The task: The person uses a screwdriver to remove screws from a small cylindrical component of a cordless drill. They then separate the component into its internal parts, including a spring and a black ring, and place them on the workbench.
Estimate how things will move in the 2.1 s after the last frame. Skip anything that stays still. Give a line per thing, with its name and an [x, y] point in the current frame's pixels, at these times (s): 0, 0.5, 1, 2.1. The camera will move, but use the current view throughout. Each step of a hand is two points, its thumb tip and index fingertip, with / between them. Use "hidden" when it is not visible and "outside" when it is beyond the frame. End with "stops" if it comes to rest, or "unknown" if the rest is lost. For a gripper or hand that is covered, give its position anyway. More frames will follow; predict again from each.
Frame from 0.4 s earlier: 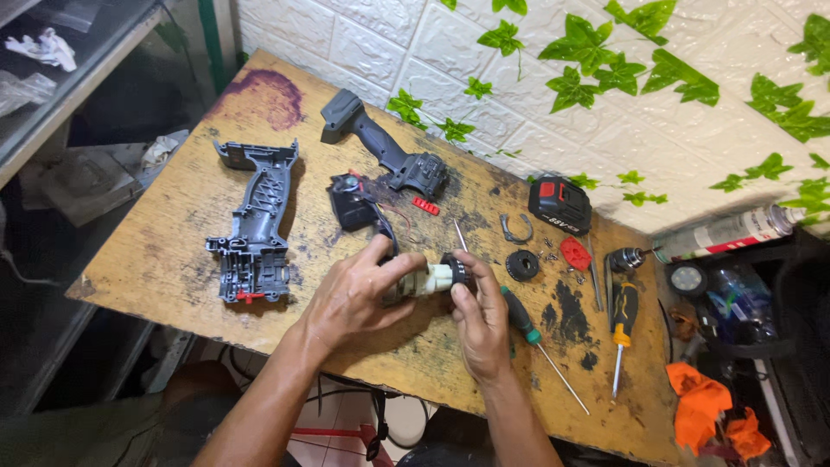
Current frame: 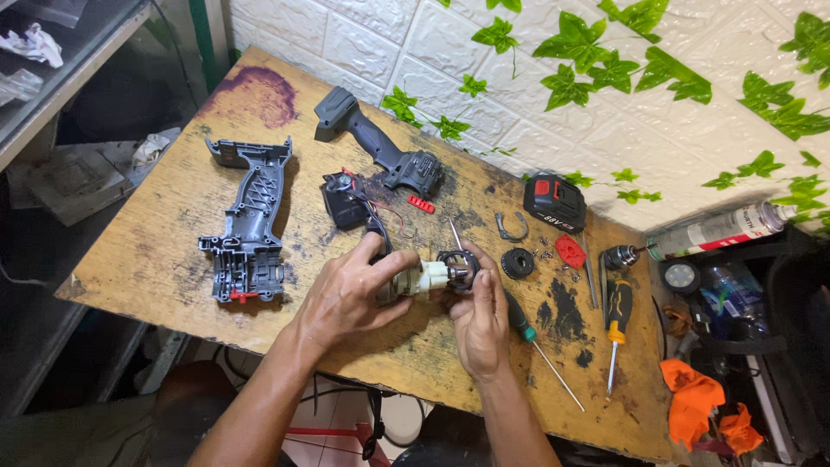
drill motor and white gearbox assembly: [418, 280] [418, 279] [409, 263] [406, 259]
black trigger switch with wires: [345, 201] [345, 201] [333, 196] [326, 195]
left hand: [408, 303]/[421, 257] [407, 304]/[419, 259] [406, 288]/[407, 246] [403, 283]/[403, 243]
right hand: [487, 272]/[470, 241] [498, 267]/[466, 244] [508, 270]/[463, 260] [488, 284]/[473, 260]

